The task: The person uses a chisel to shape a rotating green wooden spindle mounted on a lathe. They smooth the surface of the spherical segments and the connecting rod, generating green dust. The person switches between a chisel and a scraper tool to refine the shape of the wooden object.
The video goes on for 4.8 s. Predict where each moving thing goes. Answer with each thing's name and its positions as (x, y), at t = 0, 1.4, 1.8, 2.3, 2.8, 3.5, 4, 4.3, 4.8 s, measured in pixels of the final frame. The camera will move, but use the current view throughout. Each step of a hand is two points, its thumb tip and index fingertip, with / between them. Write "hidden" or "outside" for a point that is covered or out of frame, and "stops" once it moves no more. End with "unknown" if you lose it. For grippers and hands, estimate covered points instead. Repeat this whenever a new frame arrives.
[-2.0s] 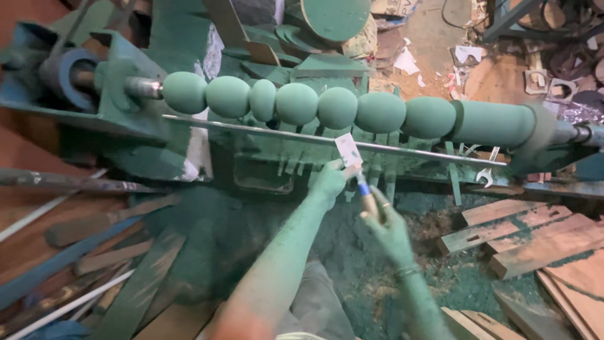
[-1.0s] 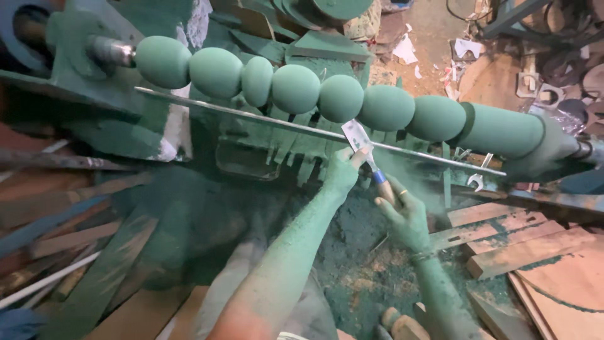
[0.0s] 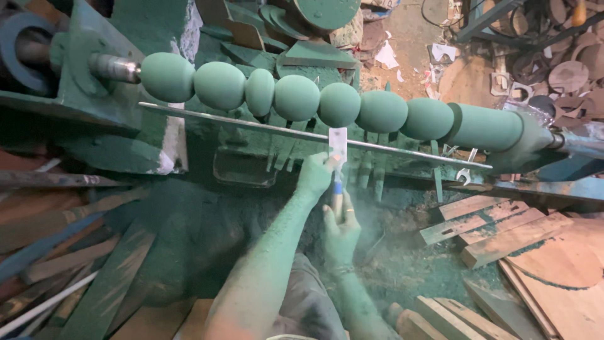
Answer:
wide chisel with wooden handle and blue collar: (338, 179) (351, 149) stops
long pointed flat steel scraper: hidden hidden (300, 153) (301, 209) (350, 260) (352, 274) (372, 284) (390, 280) (415, 259)
left hand: (338, 156)/(339, 165) (226, 270)/(225, 269) (210, 295)/(210, 293) (214, 271)/(214, 274) (176, 299)/(172, 307) (176, 299)/(174, 308) (194, 311)/(186, 317) (198, 303)/(193, 312) (212, 315)/(203, 321)
right hand: (326, 208)/(341, 190) (283, 180)/(298, 167) (283, 160)/(302, 153) (302, 239)/(303, 234) (361, 302)/(359, 298) (352, 339)/(356, 313) (368, 326)/(367, 312) (384, 325)/(385, 315) (406, 297)/(404, 295)

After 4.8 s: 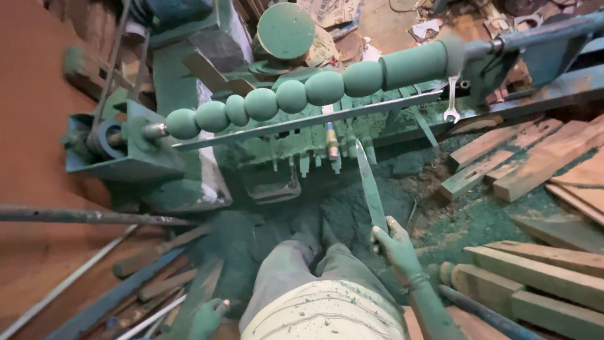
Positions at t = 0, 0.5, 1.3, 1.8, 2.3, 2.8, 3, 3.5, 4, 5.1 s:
long pointed flat steel scraper: (371, 192) (360, 190) (258, 239) (299, 215) (346, 183) (321, 180) (313, 169) (305, 172) (303, 163) (306, 160)
left hand: (232, 293)/(229, 301) (279, 243)/(280, 243) (230, 259)/(237, 262) (251, 265)/(251, 271) (261, 261)/(260, 263) (295, 195)/(299, 200) (296, 149)/(305, 148) (302, 139)/(306, 143) (305, 127)/(311, 135) (305, 124)/(312, 135)
right hand: (372, 227)/(374, 228) (360, 228)/(365, 220) (285, 279)/(284, 250) (318, 245)/(316, 241) (358, 220)/(356, 204) (330, 216)/(335, 188) (320, 204)/(327, 180) (305, 196)/(307, 192) (295, 185)/(309, 166) (298, 179)/(310, 159)

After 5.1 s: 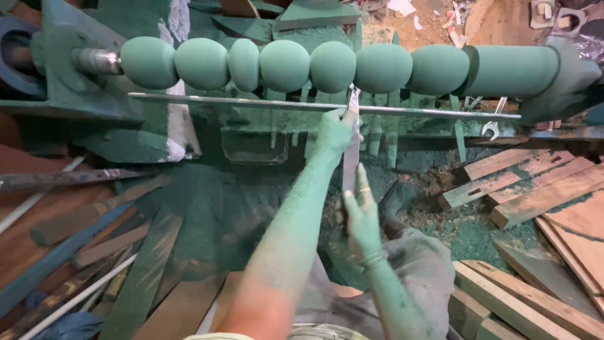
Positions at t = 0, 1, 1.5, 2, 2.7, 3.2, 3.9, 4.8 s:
long pointed flat steel scraper: (351, 161) (349, 158) (350, 158) (346, 158) (351, 160) (352, 160) (354, 158) (360, 197)
left hand: (356, 107)/(359, 121) (355, 104)/(358, 120) (354, 106)/(358, 120) (360, 109)/(363, 121) (357, 107)/(361, 121) (355, 107)/(359, 120) (356, 105)/(361, 120) (358, 166)/(366, 169)
right hand: (343, 192)/(359, 163) (341, 190)/(358, 159) (344, 194)/(359, 165) (333, 195)/(353, 169) (342, 195)/(359, 164) (346, 196)/(361, 165) (348, 191)/(362, 163) (361, 243)/(372, 213)

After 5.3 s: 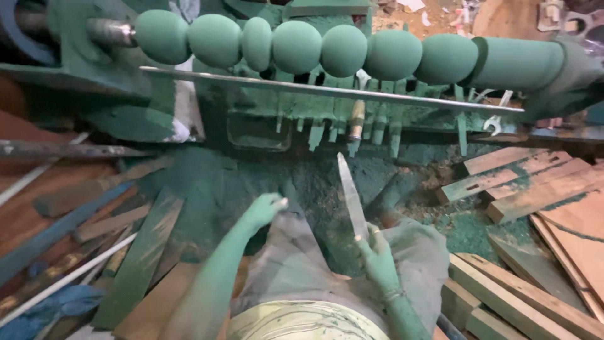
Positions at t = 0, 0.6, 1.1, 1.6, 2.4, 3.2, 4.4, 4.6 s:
long pointed flat steel scraper: (353, 202) (367, 211) (403, 210) (408, 213) (425, 123) (426, 127) (297, 119) (295, 110)
left hand: (287, 201)/(285, 208) (280, 217)/(277, 223) (277, 224)/(273, 230) (281, 224)/(274, 231) (276, 231)/(270, 236) (271, 229)/(266, 233) (290, 153)/(287, 147) (288, 147)/(281, 135)
right hand: (355, 236)/(358, 223) (361, 242)/(364, 229) (383, 238)/(379, 238) (385, 237)/(381, 237) (406, 156)/(408, 159) (404, 135)/(399, 138) (311, 129)/(315, 123) (309, 119)/(313, 106)

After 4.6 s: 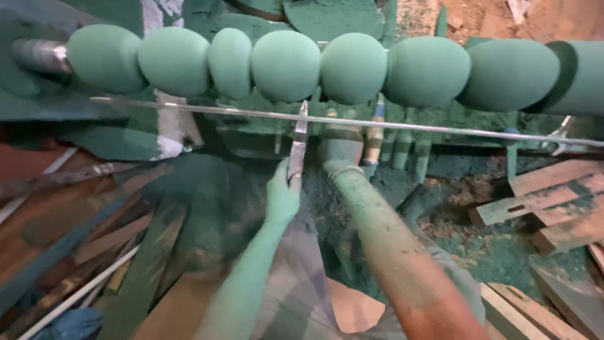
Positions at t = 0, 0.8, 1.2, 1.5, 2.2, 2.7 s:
long pointed flat steel scraper: (298, 146) (311, 96) (327, 123) stops
silver open-ended wrench: hidden (403, 231) (427, 211) (423, 207) (423, 207) (415, 202)
left hand: (296, 172)/(289, 156) (304, 115)/(293, 96) (380, 176)/(381, 161) (427, 141)/(432, 120) (400, 136)/(407, 112) (418, 195)/(419, 192)
right hand: (324, 132)/(329, 115) (403, 246)/(395, 241) (418, 224)/(420, 215) (411, 223)/(422, 209) (414, 222)/(422, 212) (411, 220)/(413, 214)

